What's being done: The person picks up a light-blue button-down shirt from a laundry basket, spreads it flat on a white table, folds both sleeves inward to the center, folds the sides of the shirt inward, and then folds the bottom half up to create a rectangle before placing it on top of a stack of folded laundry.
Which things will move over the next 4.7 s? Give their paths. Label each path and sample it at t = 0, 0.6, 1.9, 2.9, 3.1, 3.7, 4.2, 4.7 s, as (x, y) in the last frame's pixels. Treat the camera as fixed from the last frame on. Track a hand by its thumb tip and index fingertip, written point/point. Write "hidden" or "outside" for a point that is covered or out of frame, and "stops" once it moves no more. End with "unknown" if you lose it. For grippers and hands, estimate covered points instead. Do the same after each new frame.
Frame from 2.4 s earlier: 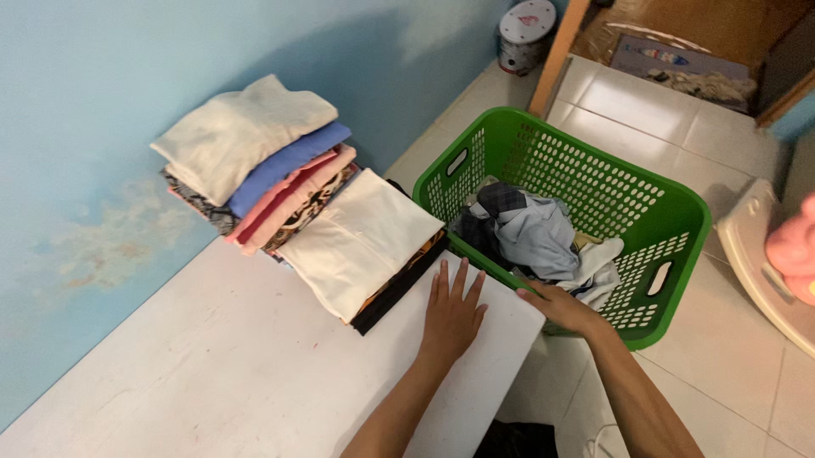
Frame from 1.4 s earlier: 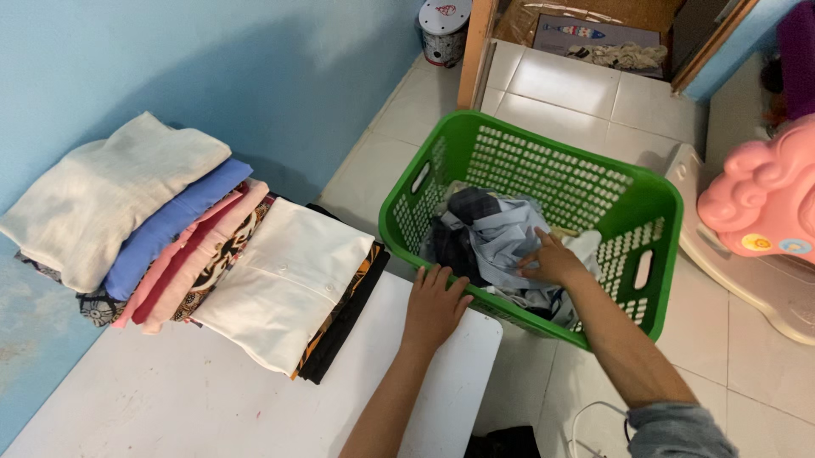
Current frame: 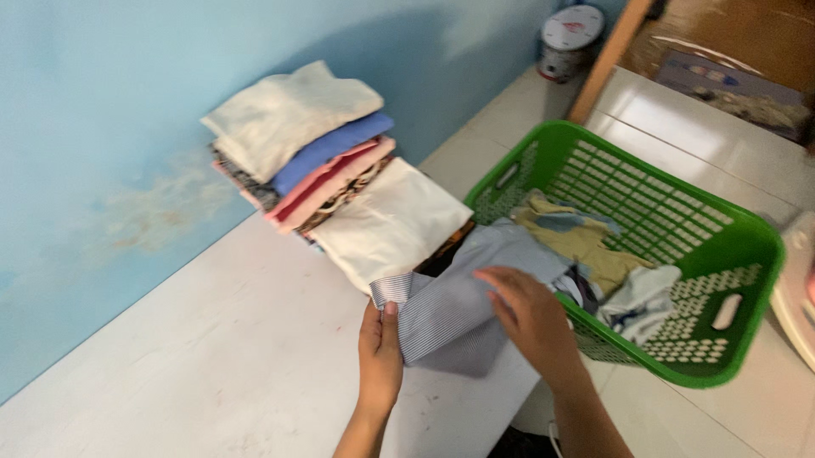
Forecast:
light-blue striped button-down shirt: (469, 295) (372, 372) outside outside (251, 440) (284, 443) outside (89, 447)
left hand: (391, 301)/(407, 301) (184, 449)/(204, 432) outside outside outside outside outside outside
right hand: (489, 297)/(481, 274) (428, 317)/(426, 290) (282, 439)/(273, 398) outside/(143, 455) (202, 411)/(225, 381) (279, 346)/(267, 333) (144, 283)/(139, 266) (232, 367)/(225, 363)

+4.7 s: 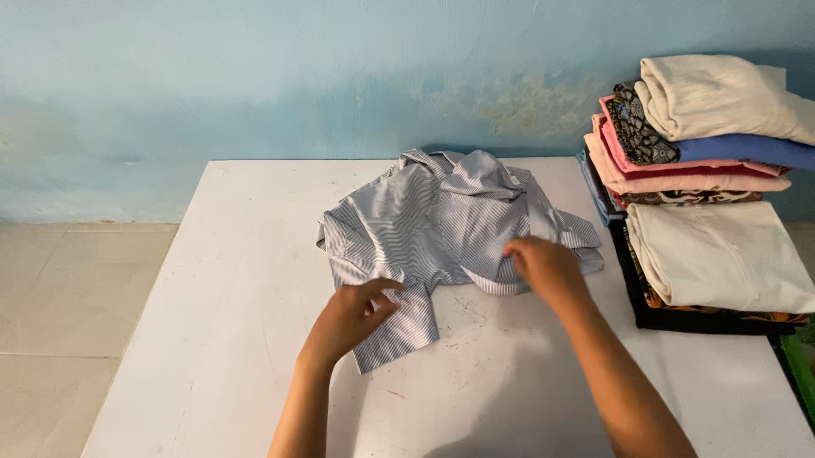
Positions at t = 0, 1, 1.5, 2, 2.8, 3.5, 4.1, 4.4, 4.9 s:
light-blue striped button-down shirt: (439, 232) (438, 275) (444, 333) (463, 323) (459, 341) (459, 335) (455, 296) (447, 262) (448, 275)
left hand: (394, 309)/(398, 290) (392, 341)/(389, 336) (347, 305)/(333, 281) (350, 281)/(357, 311) (324, 266)/(324, 250) (343, 324)/(334, 288) (324, 240)/(327, 244) (321, 196)/(303, 170) (316, 251)/(308, 236)
right hand: (513, 258)/(508, 251) (504, 285)/(510, 265) (527, 262)/(524, 243) (500, 287)/(503, 261) (514, 298)/(518, 296) (550, 284)/(565, 289) (557, 198)/(558, 201) (545, 174)/(569, 138) (515, 235)/(521, 211)

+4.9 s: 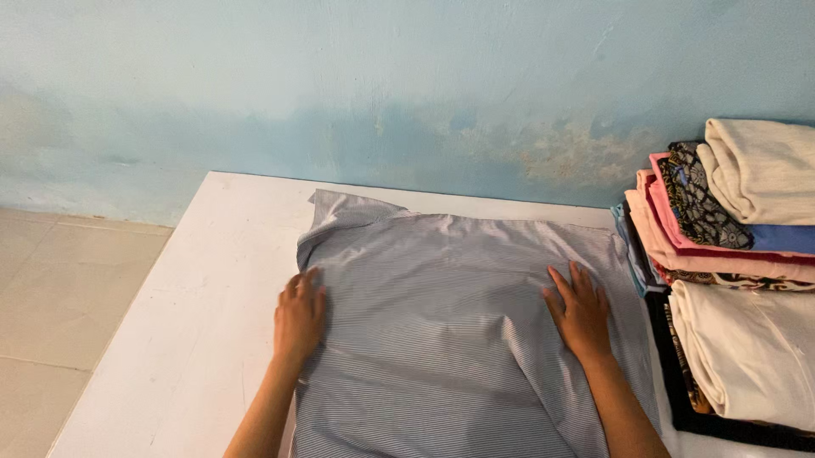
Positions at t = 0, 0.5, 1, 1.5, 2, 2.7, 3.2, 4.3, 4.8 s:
light-blue striped button-down shirt: (465, 333) (467, 336) (470, 343) (444, 342) (430, 341) (378, 342) (381, 360) (349, 354) (343, 332)
left hand: (320, 290)/(313, 271) (321, 308)/(344, 304) (368, 331)/(382, 320) (232, 319)/(188, 301) (343, 313)/(324, 280) (392, 398)/(376, 346) (411, 447)/(398, 391) (398, 352)/(404, 367) (373, 350)/(380, 347)
right hand: (542, 295)/(551, 268) (545, 295)/(551, 270) (545, 293)/(551, 268) (542, 292)/(547, 268) (540, 291)/(546, 269) (541, 382)/(546, 372) (554, 422)/(576, 431) (571, 272)/(572, 262) (537, 301)/(543, 283)

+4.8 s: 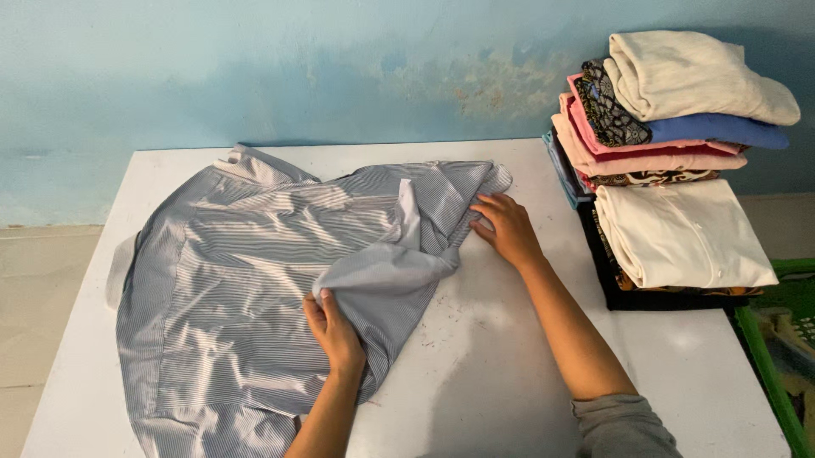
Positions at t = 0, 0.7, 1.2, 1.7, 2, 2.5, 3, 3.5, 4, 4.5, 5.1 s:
light-blue striped button-down shirt: (293, 280) (295, 277) (294, 281) (293, 283) (295, 283) (292, 285) (295, 291) (309, 292) (313, 288) stops
left hand: (325, 292)/(332, 290) (311, 299)/(312, 291) (322, 290)/(332, 294) (324, 292)/(315, 281) (327, 291)/(321, 279) (331, 288)/(333, 276) (347, 290)/(344, 274) (413, 343)/(410, 345) (419, 317)/(414, 291) stops
right hand: (472, 224)/(474, 207) (482, 211)/(497, 210) (417, 248)/(442, 254) (384, 276)/(389, 255) (399, 236)/(401, 229) (415, 227)/(418, 230) (472, 259)/(477, 238) (561, 295)/(542, 293) (474, 236)/(491, 226) (466, 215)/(465, 216) (499, 227)/(504, 226)

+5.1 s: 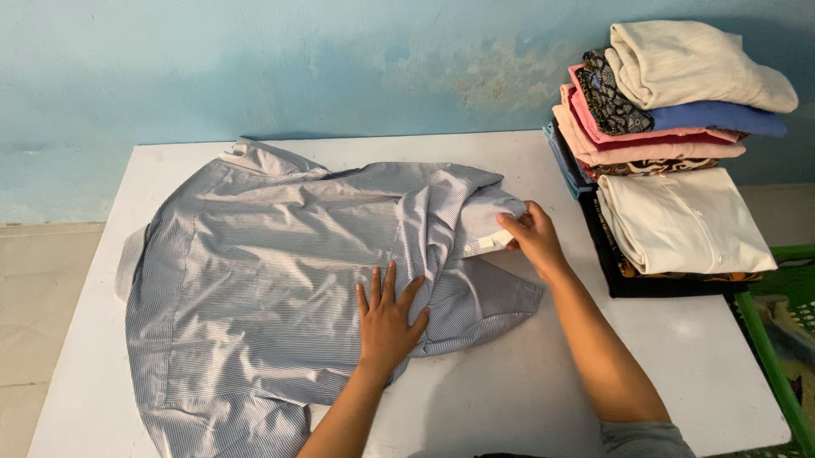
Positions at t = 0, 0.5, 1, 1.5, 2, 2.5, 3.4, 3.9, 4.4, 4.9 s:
light-blue striped button-down shirt: (318, 280) (318, 281) (320, 275) (320, 281) (340, 289) (341, 289) (365, 294) (379, 259) (372, 250) (377, 261)
left hand: (427, 308)/(419, 278) (426, 310)/(418, 278) (425, 312)/(418, 280) (416, 305)/(418, 298) (444, 330)/(455, 314) (435, 322)/(417, 286) (342, 271)/(335, 255) (302, 239)/(271, 210) (351, 301)/(354, 283) (395, 324)/(383, 283)
right hand: (501, 217)/(505, 217) (537, 247)/(551, 237) (520, 283)/(533, 236) (533, 261)/(535, 241) (473, 327)/(471, 298) (491, 291)/(499, 278) (495, 244)/(504, 236) (476, 207)/(491, 183) (523, 241)/(533, 236) (549, 308)/(559, 312)

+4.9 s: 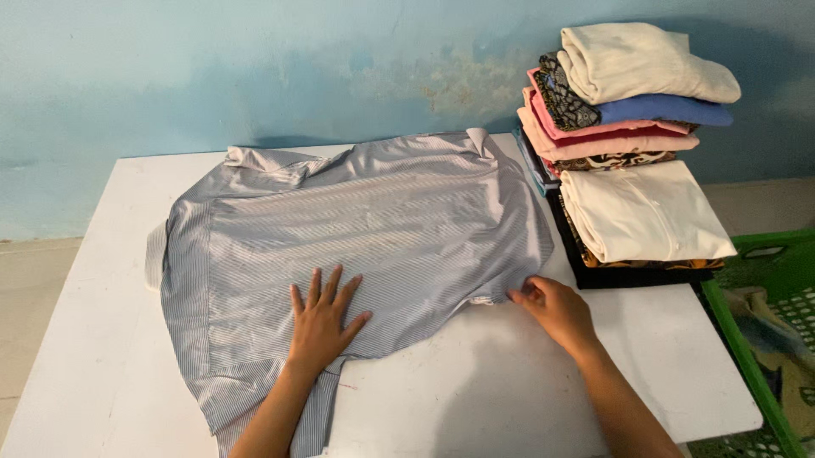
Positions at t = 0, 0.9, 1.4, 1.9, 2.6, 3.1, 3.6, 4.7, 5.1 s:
light-blue striped button-down shirt: (350, 254) (359, 260) (362, 257) (361, 256) (360, 258) (354, 262) (337, 216) (346, 223) (343, 227)
left hand: (370, 315)/(357, 276) (385, 346)/(363, 283) (384, 363)/(364, 287) (348, 312)/(322, 274) (195, 311)/(198, 308) (192, 319)/(187, 310) (175, 302)/(174, 298) (166, 310)/(157, 323) (149, 311)/(146, 321)
right hand: (515, 292)/(526, 296) (552, 308)/(557, 279) (566, 296)/(581, 275) (493, 263)/(496, 235) (496, 254)/(497, 234) (313, 410)/(276, 392) (289, 230)/(292, 198) (359, 253)/(380, 242) (354, 258)/(377, 246)

